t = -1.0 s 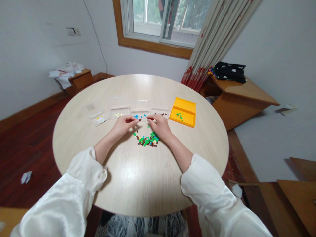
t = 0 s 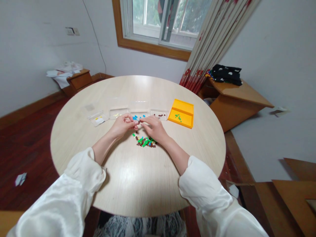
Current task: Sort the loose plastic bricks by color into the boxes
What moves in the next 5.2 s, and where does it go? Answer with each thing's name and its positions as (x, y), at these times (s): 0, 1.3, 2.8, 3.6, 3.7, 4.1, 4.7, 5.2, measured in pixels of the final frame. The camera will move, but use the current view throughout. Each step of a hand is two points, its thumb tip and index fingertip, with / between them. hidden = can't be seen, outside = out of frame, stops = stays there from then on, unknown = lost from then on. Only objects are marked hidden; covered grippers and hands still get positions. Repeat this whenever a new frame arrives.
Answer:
small brown brick: (140, 122) (147, 129) (156, 118) hidden hidden hidden hidden hidden
small green brick: (134, 135) (134, 135) (140, 125) (142, 127) (142, 127) (142, 126) (171, 112) hidden
left hand: (141, 123)/(133, 122) (137, 129)/(136, 133) (142, 126)/(139, 129) (144, 128)/(142, 131) (143, 127)/(142, 130) (143, 126)/(141, 130) (139, 133)/(138, 132) (138, 132)/(138, 133)
right hand: (141, 124)/(137, 121) (147, 129)/(146, 130) (157, 118)/(155, 120) (142, 128)/(141, 128) (142, 128)/(141, 128) (142, 128)/(141, 128) (172, 112)/(171, 113) (182, 115)/(180, 113)

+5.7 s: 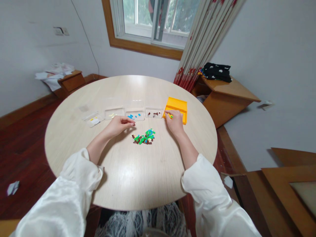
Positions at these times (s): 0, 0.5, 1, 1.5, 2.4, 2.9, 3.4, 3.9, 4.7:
small brown brick: (134, 124) (137, 125) (139, 125) (159, 113) hidden hidden hidden hidden hidden
small brown brick: (133, 136) (133, 136) (133, 136) (133, 136) (133, 136) (134, 136) (137, 128) (140, 127) (157, 115)
left hand: (135, 125)/(135, 124) (139, 126)/(134, 125) (139, 125)/(134, 125) (134, 126)/(131, 130) (131, 137)/(134, 138) (132, 138)/(135, 138) (136, 130)/(135, 132) (138, 126)/(135, 130) (134, 135)/(134, 135)
right hand: (166, 113)/(163, 113) (137, 128)/(137, 126) (139, 125)/(139, 126) (160, 112)/(159, 112) (156, 120)/(154, 121) (146, 123)/(144, 125) (139, 130)/(136, 130) (139, 127)/(138, 128) (157, 115)/(156, 114)

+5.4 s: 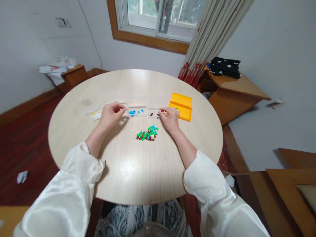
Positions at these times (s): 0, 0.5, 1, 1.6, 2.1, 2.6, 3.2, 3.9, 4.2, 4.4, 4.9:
small cream brick: (126, 109) (116, 108) hidden hidden hidden hidden hidden hidden hidden hidden hidden
small cream brick: (133, 130) (133, 131) (133, 132) (135, 121) (120, 105) (118, 106) hidden hidden hidden hidden hidden
small green brick: hidden hidden hidden hidden hidden (136, 127) (159, 109) (183, 108) stops
small yellow brick: hidden hidden hidden hidden hidden hidden hidden (140, 131) (139, 131) (139, 131) (135, 126)
left hand: (126, 110)/(125, 111) (115, 107)/(116, 107) (122, 106)/(121, 110) (139, 121)/(136, 126) (121, 106)/(122, 106) (116, 108)/(119, 108) (115, 108)/(118, 107) (139, 126)/(140, 128) (138, 131)/(140, 132) (138, 130)/(140, 132) (133, 125)/(134, 127)
right hand: (159, 111)/(158, 111) (133, 130)/(132, 131) (133, 130)/(133, 133) (136, 121)/(137, 122) (134, 130)/(136, 129) (136, 126)/(136, 128) (160, 110)/(157, 109) (186, 107)/(183, 106) (181, 107)/(178, 105) (175, 106)/(172, 106) (141, 130)/(140, 132)

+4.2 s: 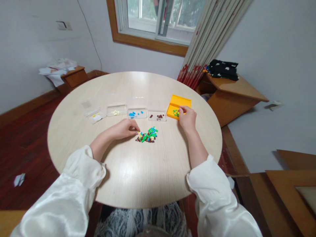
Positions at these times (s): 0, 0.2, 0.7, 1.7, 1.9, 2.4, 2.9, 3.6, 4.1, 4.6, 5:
small yellow brick: (139, 133) (139, 133) (135, 128) hidden hidden hidden hidden hidden hidden hidden hidden
small yellow brick: (140, 137) (140, 137) (140, 137) (139, 136) (140, 134) (140, 128) (136, 121) hidden hidden hidden hidden
left hand: (138, 133)/(140, 134) (137, 132)/(139, 134) (133, 127)/(134, 129) (98, 117)/(98, 116) (99, 113)/(100, 114) (139, 125)/(135, 131) (135, 121)/(134, 124) (96, 113)/(97, 114) (96, 114)/(97, 113) (138, 121)/(137, 120) (143, 121)/(142, 123)
right hand: (180, 109)/(178, 107) (175, 108)/(171, 108) (141, 132)/(139, 134) (140, 135)/(138, 137) (138, 136)/(138, 138) (140, 127)/(138, 129) (139, 127)/(137, 125) (140, 130)/(140, 133) (141, 126)/(141, 129) (143, 121)/(141, 125) (143, 120)/(140, 124)

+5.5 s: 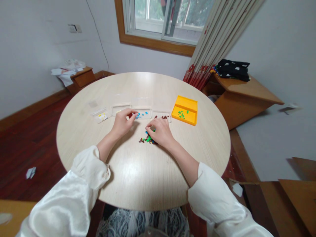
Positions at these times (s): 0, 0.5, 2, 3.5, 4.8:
small cream brick: (137, 113) (119, 108) hidden hidden hidden
small blue brick: hidden hidden (147, 123) (150, 121) (136, 112)
left hand: (137, 114)/(139, 115) (118, 108)/(119, 108) (150, 125)/(150, 125) (149, 122)/(150, 122) (134, 112)/(136, 112)
right hand: (147, 128)/(147, 130) (146, 133)/(146, 134) (148, 124)/(146, 126) (151, 120)/(151, 120) (150, 132)/(148, 135)

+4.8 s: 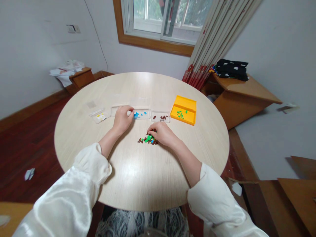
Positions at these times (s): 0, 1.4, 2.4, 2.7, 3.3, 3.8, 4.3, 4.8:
small brown brick: hidden (148, 130) (157, 117) (164, 112) hidden hidden hidden hidden
small brown brick: hidden (146, 128) (145, 123) (145, 120) (148, 122) (155, 117) (166, 111) hidden
left hand: (133, 112)/(135, 112) (145, 128)/(149, 131) (144, 124)/(146, 126) (144, 121)/(145, 123) (150, 123)/(146, 124) (148, 125)/(151, 126) (149, 131)/(153, 132) (147, 128)/(148, 131)
right hand: (149, 132)/(146, 135) (149, 131)/(147, 134) (158, 118)/(156, 119) (165, 114)/(161, 110) (149, 124)/(144, 124) (157, 118)/(154, 118) (165, 113)/(163, 110) (163, 114)/(160, 113)

